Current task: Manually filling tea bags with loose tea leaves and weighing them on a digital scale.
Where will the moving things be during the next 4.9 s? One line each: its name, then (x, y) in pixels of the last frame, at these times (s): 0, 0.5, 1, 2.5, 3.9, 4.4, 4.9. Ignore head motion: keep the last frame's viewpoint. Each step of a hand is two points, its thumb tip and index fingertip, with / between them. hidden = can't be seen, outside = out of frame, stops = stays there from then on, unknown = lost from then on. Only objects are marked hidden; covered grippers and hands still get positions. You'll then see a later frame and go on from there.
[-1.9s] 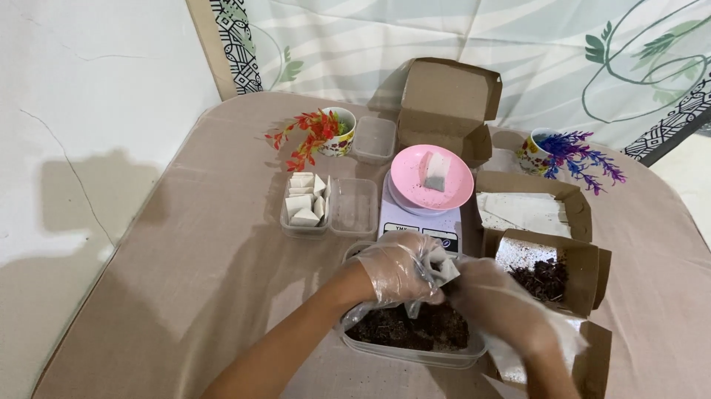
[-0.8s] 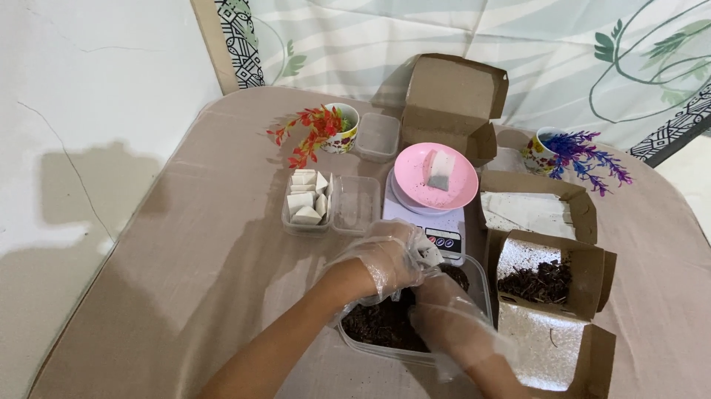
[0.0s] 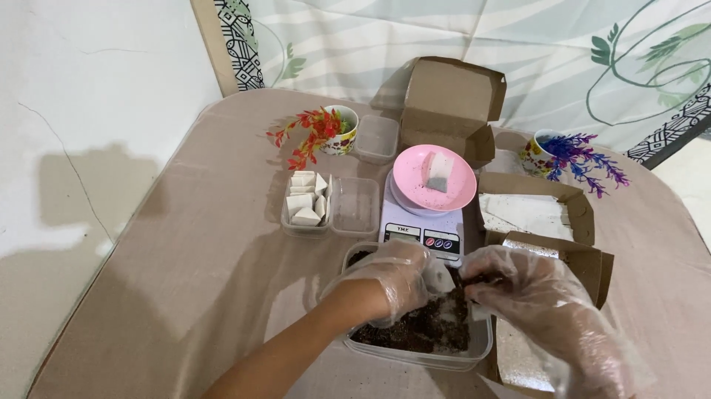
white tea bag: (439, 277) (441, 282) (448, 282) (448, 271) (438, 272) (438, 257) (448, 258)
pinch of dark tea leaves: (471, 280) (465, 278) (456, 284) hidden hidden hidden hidden
left hand: (409, 293)/(418, 295) (431, 295)/(422, 300) (430, 300)/(434, 300) (430, 290)/(438, 286) (424, 300)/(434, 251) (418, 270)/(409, 271) (432, 266)/(414, 271)
right hand: (471, 292)/(459, 278) (469, 286)/(449, 271) (481, 288)/(458, 278) (464, 263)/(462, 274) (450, 268)/(441, 275) (449, 291)/(439, 282) (441, 263)/(427, 253)

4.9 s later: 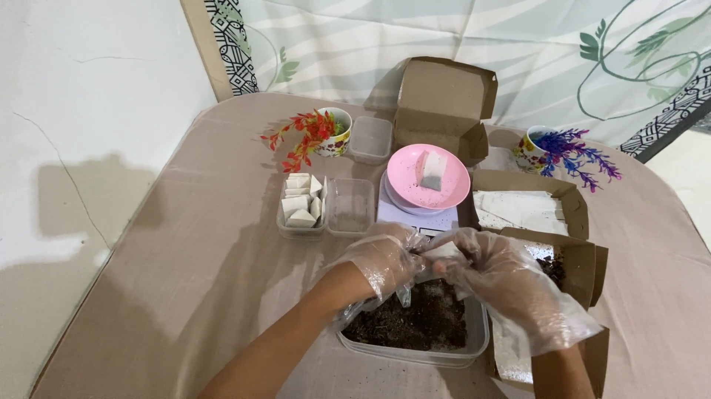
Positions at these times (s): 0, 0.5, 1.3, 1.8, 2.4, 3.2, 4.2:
white tea bag: (442, 256) (443, 293) (449, 272) (455, 245) (454, 239) (461, 227) (469, 231)
left hand: (427, 265)/(409, 271) (425, 290)/(418, 253) (435, 276)/(432, 249) (427, 251)/(433, 252) (438, 249)/(431, 239) (427, 237)/(412, 240) (430, 257)/(413, 249)
right hand: (434, 262)/(421, 252) (450, 266)/(439, 262) (452, 255)/(447, 260) (457, 266)/(455, 255) (453, 254)/(445, 228) (472, 247)/(484, 253) (457, 239)/(463, 220)

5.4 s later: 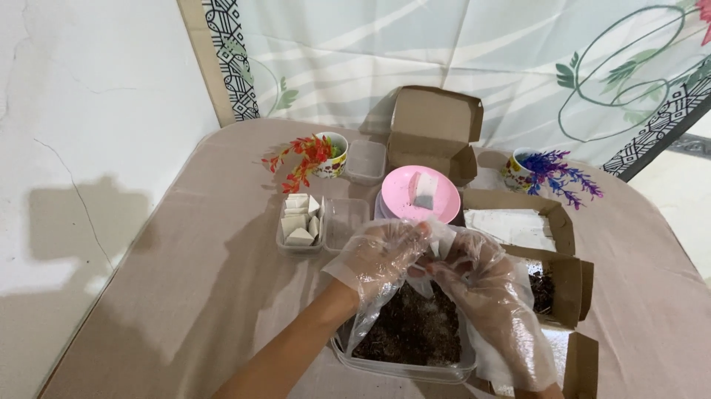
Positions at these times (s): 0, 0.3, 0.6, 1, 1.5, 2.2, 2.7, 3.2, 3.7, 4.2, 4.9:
white tea bag: (438, 239) (440, 236) (441, 240) (435, 235) (433, 242) (442, 290) (444, 304) (444, 305) (443, 299) (441, 303) (443, 272)
left hand: (419, 238)/(425, 236) (425, 244)/(426, 240) (432, 258)/(425, 242) (439, 258)/(430, 229) (432, 248)/(427, 237) (405, 224)/(402, 221) (406, 228)/(407, 226) (409, 233)/(410, 229) (413, 242)/(413, 236) (417, 247)/(417, 242) (416, 240)/(415, 235)
right hand: (432, 266)/(439, 252) (450, 254)/(452, 242) (452, 258)/(452, 248) (445, 265)/(442, 245) (440, 256)/(435, 252) (457, 283)/(455, 292) (449, 296)/(460, 312) (449, 298)/(449, 314) (449, 294)/(443, 293) (429, 305)/(445, 318) (458, 275)/(445, 268)

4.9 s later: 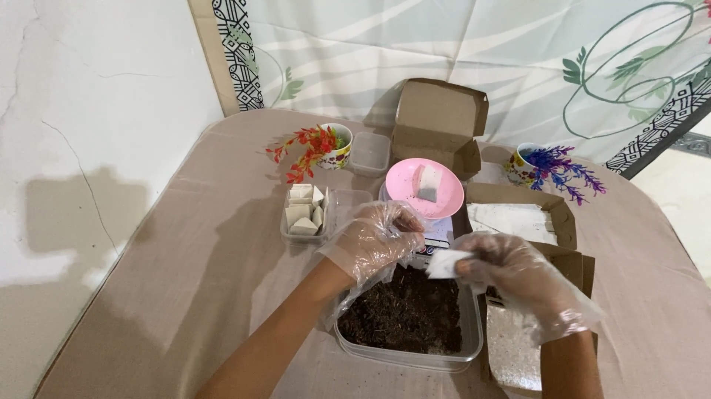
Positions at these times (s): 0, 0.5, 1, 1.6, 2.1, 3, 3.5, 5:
white tea bag: (447, 264) (452, 229) (447, 248) (442, 283) (445, 285) (438, 243) (412, 182) (405, 174)
left hand: (422, 232)/(420, 227) (452, 265)/(445, 236) (435, 255)/(440, 247) (430, 229)/(430, 230) (440, 279)/(446, 252) (406, 213)/(411, 219) (435, 269)/(425, 275) (443, 298)/(425, 296)
right hand: (462, 267)/(449, 260) (472, 259)/(467, 249) (458, 245)/(461, 232) (460, 260)/(453, 258) (451, 264)/(451, 269) (440, 236)/(445, 250) (418, 162)/(416, 178) (426, 173)/(431, 172)

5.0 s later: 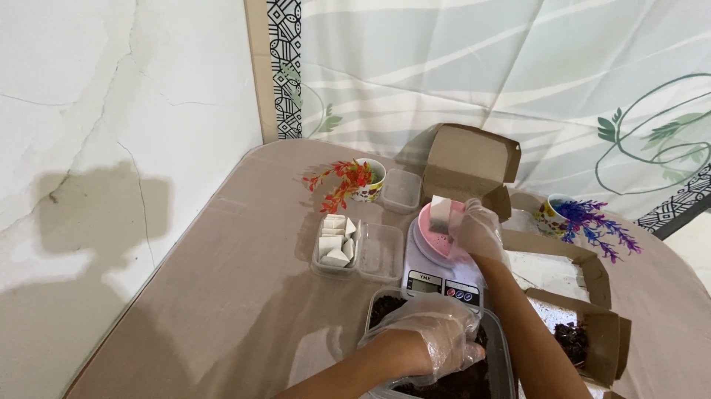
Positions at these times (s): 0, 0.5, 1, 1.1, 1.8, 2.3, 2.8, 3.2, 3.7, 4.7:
white tea bag: hidden (471, 218) (493, 249) (490, 259) (499, 277) (477, 290) (469, 294) (479, 284) (484, 283) (487, 287)
left hand: (481, 351)/(460, 345) (473, 335)/(451, 335) (476, 275)/(473, 257) (473, 274)/(480, 266) (475, 275)/(470, 282) (448, 262)/(418, 262) (451, 267)/(431, 273) (452, 273)/(430, 290) (463, 273)/(458, 277) (469, 276)/(468, 276)
right hand: (459, 216)/(463, 215) (472, 236)/(476, 204) (489, 260)/(514, 231) (486, 272)/(513, 238) (496, 293)/(502, 272) (512, 302)/(511, 291) (487, 321)/(478, 320) (490, 315)/(483, 307) (495, 289)/(496, 287) (487, 294)/(500, 284)

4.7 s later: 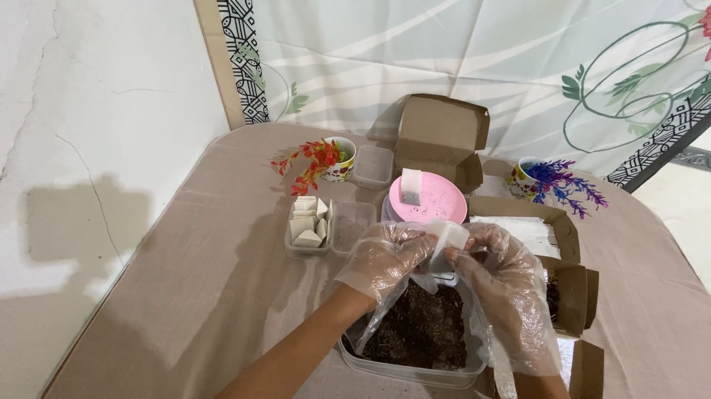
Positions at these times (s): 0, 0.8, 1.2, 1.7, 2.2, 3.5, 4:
left hand: (435, 240)/(435, 240) (447, 253)/(443, 227) (445, 247)/(444, 239) (441, 245)/(440, 240) (428, 237)/(420, 245) (439, 245)/(436, 241) (440, 240)/(439, 243)
right hand: (452, 255)/(464, 244) (458, 251)/(464, 245) (466, 242)/(479, 243) (471, 247)/(479, 226) (467, 246)/(473, 243) (462, 248)/(459, 245) (462, 246)/(462, 252)

